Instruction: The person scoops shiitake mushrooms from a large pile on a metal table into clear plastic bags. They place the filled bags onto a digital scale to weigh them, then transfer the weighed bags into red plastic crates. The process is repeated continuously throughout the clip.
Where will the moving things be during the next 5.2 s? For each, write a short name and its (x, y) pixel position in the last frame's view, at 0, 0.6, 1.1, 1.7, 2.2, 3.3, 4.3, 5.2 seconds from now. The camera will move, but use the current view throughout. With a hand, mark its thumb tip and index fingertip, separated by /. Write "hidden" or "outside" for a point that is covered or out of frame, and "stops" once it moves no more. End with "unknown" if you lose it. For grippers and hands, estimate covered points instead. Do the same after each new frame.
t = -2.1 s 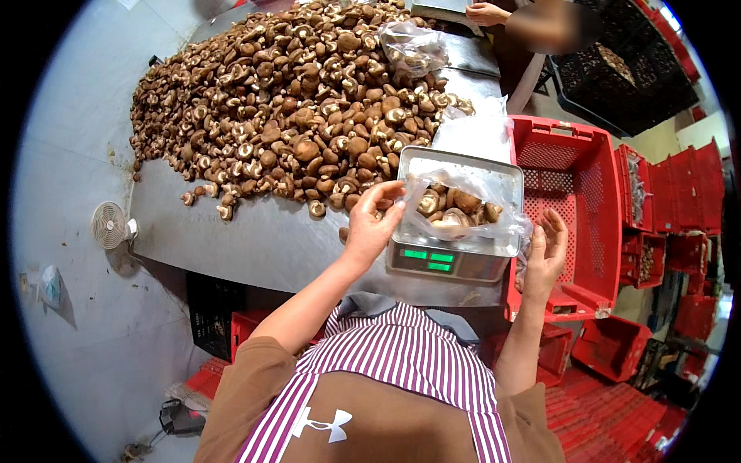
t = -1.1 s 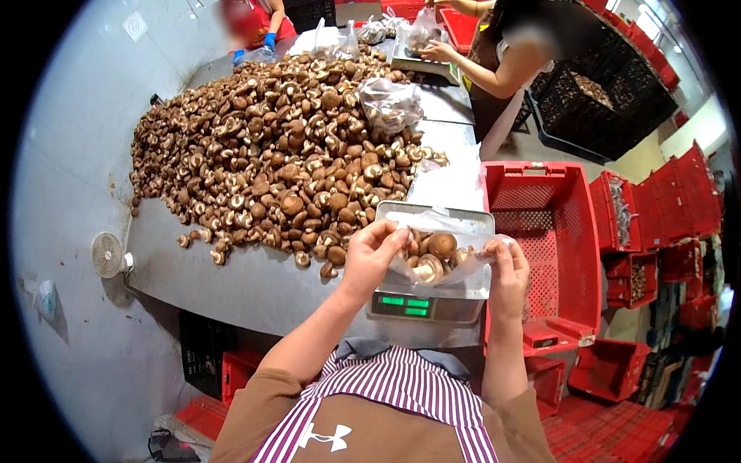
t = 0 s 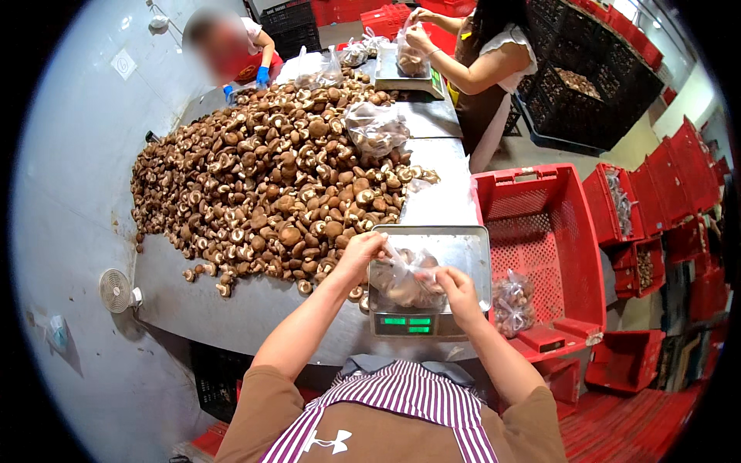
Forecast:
clear plastic bag of mushrooms: (406, 278) (414, 275) (445, 257) (512, 266) stops
clear plastic bag of mushrooms: hidden hidden hidden hidden hidden (347, 254) (303, 309) (319, 339)
left hand: (389, 238)/(391, 246) (377, 227)/(384, 228) (465, 295)/(472, 284) (449, 281)/(454, 274) (409, 222)/(399, 213) (304, 274)/(301, 272) (311, 318)/(308, 308) (279, 335)/(287, 331)
right hand: (435, 275)/(428, 280) (413, 315)/(423, 311) (447, 288)/(465, 260) (523, 259)/(521, 256) (486, 191)/(486, 187) (367, 229)/(367, 231) (331, 289)/(328, 285) (366, 321)/(357, 327)

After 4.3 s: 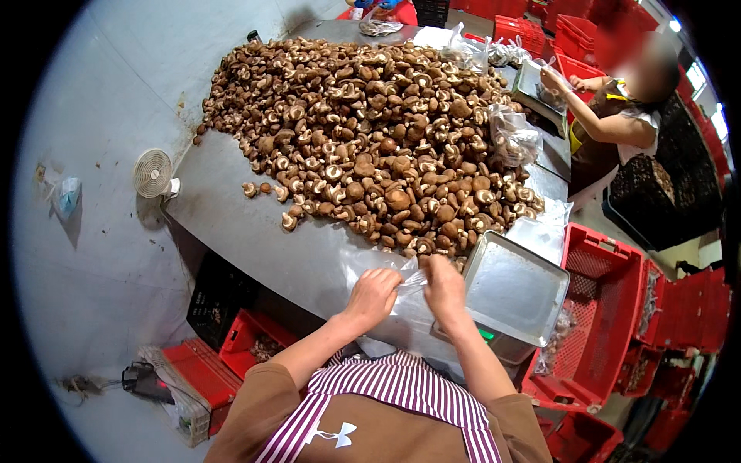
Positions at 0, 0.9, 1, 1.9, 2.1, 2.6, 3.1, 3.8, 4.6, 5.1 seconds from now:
clear plastic bag of mushrooms: (391, 281) (382, 315) (384, 316) (393, 258) (397, 251) (397, 236) (393, 245) (391, 281) (396, 287) (453, 267)
left hand: (396, 295)/(399, 283) (331, 292)/(342, 291) (333, 293)/(344, 294) (361, 215)/(368, 223) (366, 214)/(374, 224) (371, 196)/(382, 209) (380, 221)/(385, 222) (382, 275)/(385, 264) (366, 274)/(369, 271) (394, 260)/(403, 262)
right hand: (429, 273)/(429, 267) (445, 316)/(434, 318) (447, 313)/(437, 310) (440, 226)/(427, 232) (435, 225)/(426, 232) (423, 215)/(422, 225) (410, 233)/(414, 230) (411, 274)/(407, 265) (429, 287)/(428, 283) (532, 286)/(520, 278)

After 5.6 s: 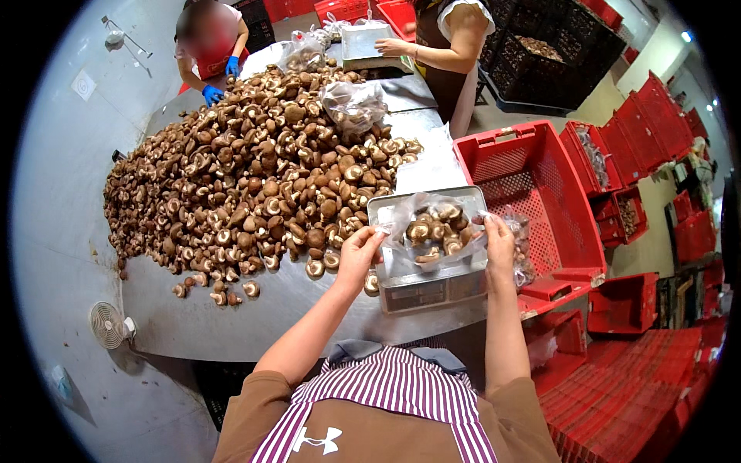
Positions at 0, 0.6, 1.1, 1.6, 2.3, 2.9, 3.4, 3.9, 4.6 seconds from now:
shiitake mushroom: hidden hidden hidden (324, 250) (418, 242) hidden hidden hidden hidden
shiitake mushroom: hidden hidden (350, 276) (350, 276) (350, 276) (350, 276) (350, 276) (347, 274) (427, 238)
left hand: (381, 232)/(387, 233) (406, 249)/(406, 235) (343, 236)/(344, 227) (344, 268)/(332, 249) (406, 257)/(408, 242) (419, 220)/(428, 203) (341, 260)/(341, 254) (350, 284)/(350, 264) (425, 247)/(437, 225)
right hand: (487, 217)/(480, 212) (474, 249)/(496, 229) (475, 236)/(475, 237) (464, 241)/(464, 243) (476, 230)/(470, 227) (495, 245)/(493, 235) (512, 263)/(511, 254) (507, 266)/(505, 257) (498, 266)/(496, 258)

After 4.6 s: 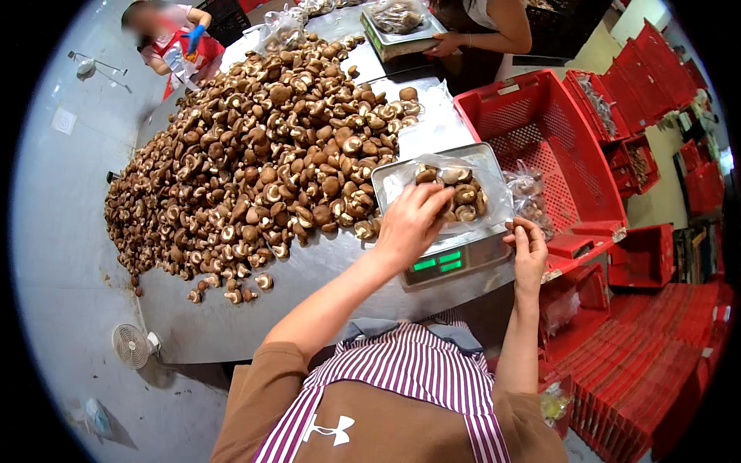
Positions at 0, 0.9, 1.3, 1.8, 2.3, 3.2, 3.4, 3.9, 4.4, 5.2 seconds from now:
clear plastic bag of mushrooms: (454, 194) (445, 199) (460, 197) (456, 205) (441, 217) (473, 199) (469, 203) (451, 209) (447, 211) (487, 170)
left hand: (440, 216)/(450, 191) (399, 211)/(382, 204) (428, 199)/(431, 206) (421, 226)/(422, 223) (397, 244)/(398, 239) (445, 192)/(448, 193) (434, 191)/(444, 191) (417, 200)/(411, 197) (408, 189)/(417, 195) (541, 218)/(540, 198)
right hand: (519, 228)/(515, 219) (489, 209)/(511, 205) (507, 181)/(500, 189) (495, 200)/(490, 200) (511, 218)/(508, 209) (488, 178)/(483, 182) (481, 188)/(470, 189) (454, 188)/(452, 186) (448, 179)/(437, 188) (484, 200)/(484, 177)

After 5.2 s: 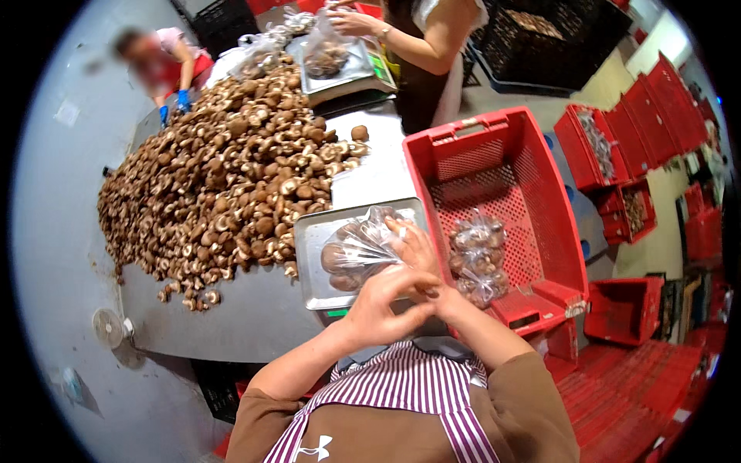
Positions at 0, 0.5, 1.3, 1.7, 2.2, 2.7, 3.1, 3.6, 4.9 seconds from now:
clear plastic bag of mushrooms: (361, 251) (476, 202) (460, 202) (450, 199) (450, 199) (450, 199) (450, 199) (450, 199) hidden
empty clear plastic bag: hidden hidden hidden hidden (373, 187) (367, 185) (364, 186) (304, 177) (245, 277)
left hand: (427, 307)/(432, 284) (373, 304)/(375, 291) (349, 317)/(351, 309) (347, 313)/(349, 310) (349, 297)/(341, 313) (296, 299)/(298, 310) (312, 244)/(311, 253) (305, 196)/(316, 197) (247, 286)/(251, 280)
right hand: (390, 266)/(391, 244) (481, 190)/(481, 189) (465, 219)/(479, 211) (461, 216)/(476, 206) (450, 179)/(450, 175) (376, 173)/(375, 167) (376, 164)/(375, 161) (318, 207)/(315, 196) (242, 283)/(246, 277)

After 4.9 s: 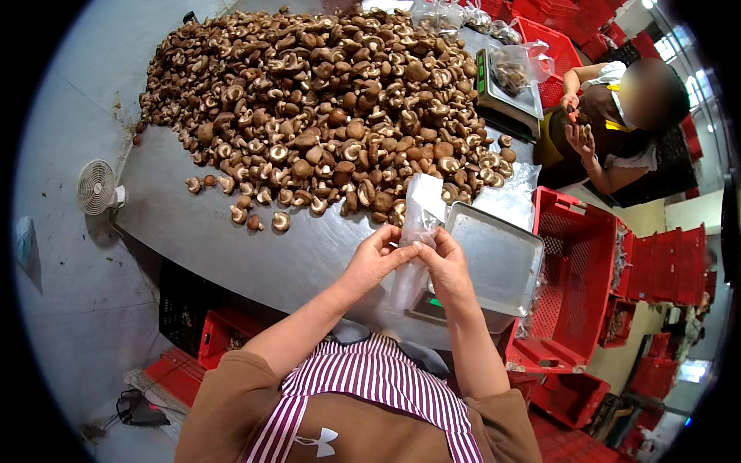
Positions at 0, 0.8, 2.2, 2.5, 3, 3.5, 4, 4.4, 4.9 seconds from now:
empty clear plastic bag: (418, 237) (374, 262) (355, 262) (353, 263) (361, 270) (370, 277) (373, 287) (363, 280) (354, 280)
left hand: (410, 247)/(408, 240) (314, 252)/(317, 255) (319, 239)/(324, 243) (337, 247)/(338, 254) (349, 254)/(356, 255) (360, 271)/(365, 266) (372, 297)/(364, 280) (367, 292)/(361, 288) (310, 272)/(302, 258)
right hand: (417, 244)/(416, 238) (429, 260)/(428, 262) (407, 251)/(413, 248) (351, 253)/(360, 238) (357, 266)/(363, 260) (372, 278)/(372, 270) (374, 283)/(376, 278) (369, 280)/(370, 274) (394, 257)/(407, 267)

